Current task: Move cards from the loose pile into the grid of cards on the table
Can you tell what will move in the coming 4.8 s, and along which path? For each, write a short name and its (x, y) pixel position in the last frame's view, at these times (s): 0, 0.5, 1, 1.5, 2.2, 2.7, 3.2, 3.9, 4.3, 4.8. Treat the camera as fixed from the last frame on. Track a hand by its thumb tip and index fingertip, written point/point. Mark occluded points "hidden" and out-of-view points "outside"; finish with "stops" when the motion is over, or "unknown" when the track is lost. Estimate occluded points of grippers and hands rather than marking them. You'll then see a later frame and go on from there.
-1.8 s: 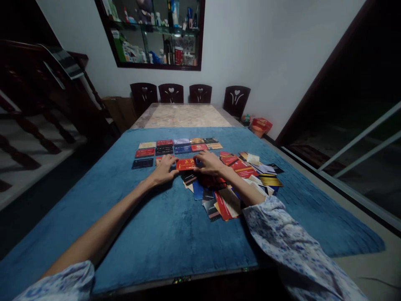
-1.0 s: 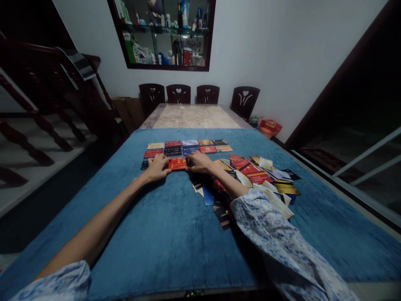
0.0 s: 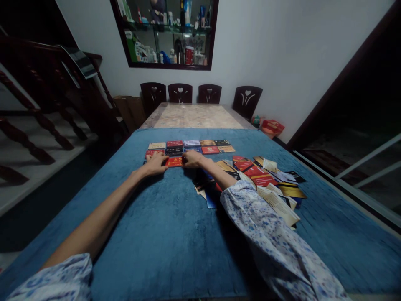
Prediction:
left hand: (166, 167)/(169, 162) (166, 167)/(171, 162) (167, 167)/(170, 164) (172, 166)/(175, 164) (196, 173)/(198, 170) (203, 177)/(203, 171) (203, 177)/(204, 172) (202, 170)/(204, 171) (197, 171)/(202, 168) (195, 172)/(200, 162)
right hand: (183, 166)/(183, 161) (183, 165)/(183, 163) (183, 165)/(184, 162) (194, 162)/(190, 159) (220, 167)/(217, 166) (218, 173)/(215, 165) (217, 174)/(214, 168) (217, 165)/(213, 165) (217, 165)/(213, 164) (219, 171)/(212, 161)

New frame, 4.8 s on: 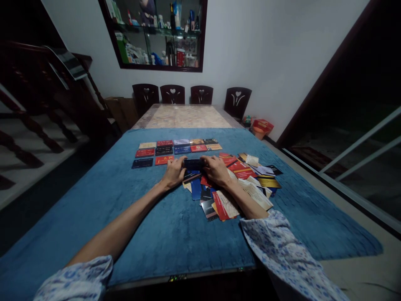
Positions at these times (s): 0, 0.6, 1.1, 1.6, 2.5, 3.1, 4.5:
blue card with white lettering: (194, 164) (193, 163) (193, 162) (193, 163) (194, 164) (191, 163) (182, 151)
left hand: (183, 169)/(188, 160) (184, 170)/(187, 158) (185, 170)/(186, 157) (184, 170)/(187, 157) (184, 170)/(187, 159) (183, 170)/(185, 160) (176, 157)/(177, 151)
right hand: (205, 168)/(199, 159) (205, 167)/(201, 156) (203, 169)/(200, 155) (203, 168)/(201, 156) (202, 169)/(200, 157) (200, 169)/(198, 158) (191, 156)/(189, 150)

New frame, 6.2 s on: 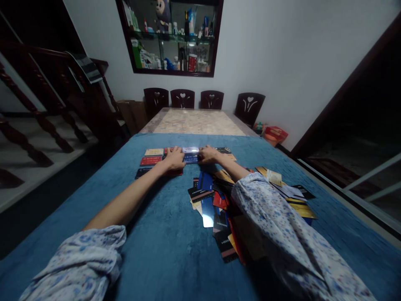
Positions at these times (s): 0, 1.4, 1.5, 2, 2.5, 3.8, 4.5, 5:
left hand: (185, 164)/(183, 160) (204, 176)/(209, 175) (207, 179)/(212, 176) (215, 188)/(221, 179) (217, 189)/(223, 183) (213, 183)/(223, 176) (211, 182)/(217, 172) (213, 186)/(218, 171)
right hand: (200, 163)/(199, 158) (221, 174)/(218, 175) (224, 176)/(222, 177) (234, 187)/(232, 183) (232, 198)/(231, 187) (240, 184)/(234, 175) (238, 184)/(234, 172) (235, 188)/(231, 172)

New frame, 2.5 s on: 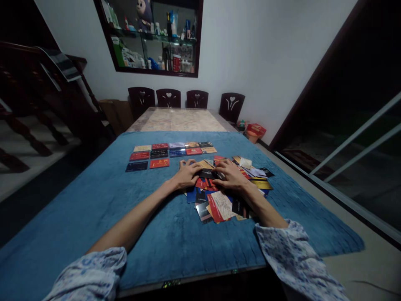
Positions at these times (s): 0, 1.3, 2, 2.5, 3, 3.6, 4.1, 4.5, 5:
black card with pale lettering: (206, 173) (207, 168) (206, 166) (206, 167) (206, 167) (206, 168) (203, 168) (196, 169) (187, 167)
left hand: (199, 176)/(205, 171) (196, 171)/(204, 165) (195, 171)/(199, 162) (196, 174)/(200, 162) (196, 174)/(200, 162) (196, 174)/(199, 163) (193, 174)/(195, 164) (186, 175)/(189, 166) (178, 174)/(181, 165)
right hand: (212, 181)/(211, 173) (218, 170)/(213, 164) (217, 171)/(213, 161) (215, 174)/(211, 161) (214, 175)/(211, 162) (213, 175)/(210, 163) (211, 175)/(207, 162) (204, 176)/(202, 164) (196, 175)/(195, 164)

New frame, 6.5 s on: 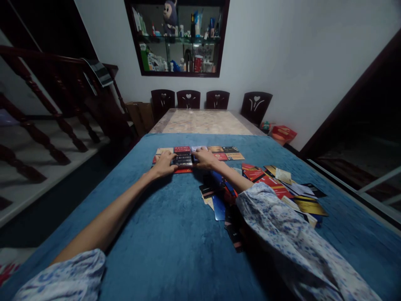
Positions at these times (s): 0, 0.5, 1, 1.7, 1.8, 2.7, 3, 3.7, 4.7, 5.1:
left hand: (176, 166)/(177, 157) (173, 163)/(175, 156) (174, 162)/(176, 157) (174, 162)/(177, 155) (175, 162)/(178, 155) (181, 163)/(187, 160) (191, 166)/(195, 167) (212, 184)/(217, 184) (206, 186)/(205, 182) (206, 185)/(204, 184)
right hand: (192, 166)/(191, 157) (189, 162)/(189, 156) (189, 161)/(188, 156) (190, 160)/(187, 156) (190, 160)/(187, 156) (199, 161)/(196, 160) (207, 163)/(206, 164) (220, 173)/(215, 171) (219, 180)/(213, 175) (218, 181)/(212, 174)

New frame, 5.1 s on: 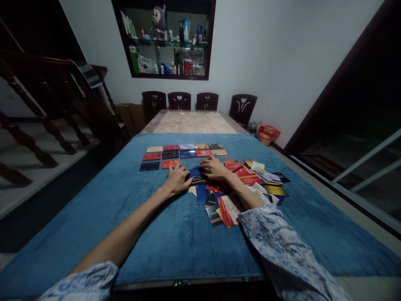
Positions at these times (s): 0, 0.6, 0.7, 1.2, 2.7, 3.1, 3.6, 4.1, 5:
dark blue card: (195, 172) (195, 172) (195, 171) (191, 169) (192, 164) (195, 164) (193, 168) (189, 170) (189, 169)
left hand: (192, 178)/(191, 178) (187, 172)/(190, 172) (185, 172)/(190, 171) (182, 169)/(187, 166) (182, 169)/(185, 169) (184, 169)/(187, 167) (185, 170)/(189, 169) (180, 171)/(183, 168) (182, 175)/(183, 163)
right hand: (203, 174)/(198, 169) (203, 167)/(198, 167) (202, 166)/(198, 166) (201, 166)/(196, 164) (200, 163)/(198, 162) (197, 160)/(194, 159) (192, 166)/(190, 167) (198, 168)/(193, 165) (200, 172)/(195, 161)

